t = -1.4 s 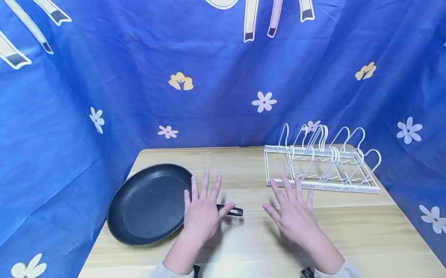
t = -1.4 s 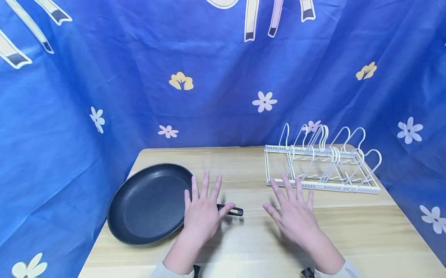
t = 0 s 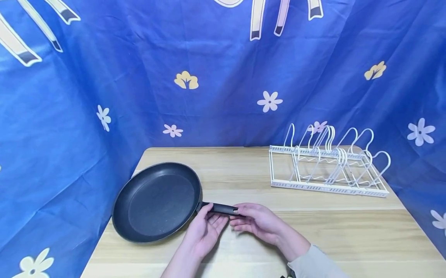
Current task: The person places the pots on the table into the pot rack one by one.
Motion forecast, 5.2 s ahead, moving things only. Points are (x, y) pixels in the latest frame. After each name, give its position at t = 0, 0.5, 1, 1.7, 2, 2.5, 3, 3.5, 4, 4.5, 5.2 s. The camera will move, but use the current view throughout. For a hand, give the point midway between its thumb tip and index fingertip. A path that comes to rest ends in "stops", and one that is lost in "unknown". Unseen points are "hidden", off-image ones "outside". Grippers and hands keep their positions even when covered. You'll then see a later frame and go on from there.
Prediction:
black frying pan: (158, 202) (158, 202) (158, 202) (160, 196) (167, 190) (181, 183) (190, 168) (206, 155) (218, 150) (234, 144) (257, 136)
left hand: (203, 205) (202, 203) (201, 205) (203, 208) (208, 212) (216, 219) (220, 220) (225, 216) (231, 217) (244, 216) (265, 209)
right hand: (222, 212) (218, 218) (216, 220) (217, 227) (219, 234) (226, 241) (222, 246) (218, 245) (224, 245) (235, 238) (253, 230)

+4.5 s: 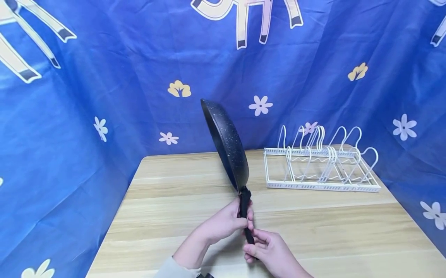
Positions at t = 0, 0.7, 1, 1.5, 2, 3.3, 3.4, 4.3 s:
black frying pan: (227, 148) (248, 138) (266, 127) (300, 115) (310, 119) (295, 143) stops
left hand: (240, 217) (259, 208) (272, 200) (290, 190) (296, 190) (287, 196) (287, 196) (283, 197)
right hand: (233, 239) (249, 230) (259, 222) (270, 212) (275, 209) (273, 214) stops

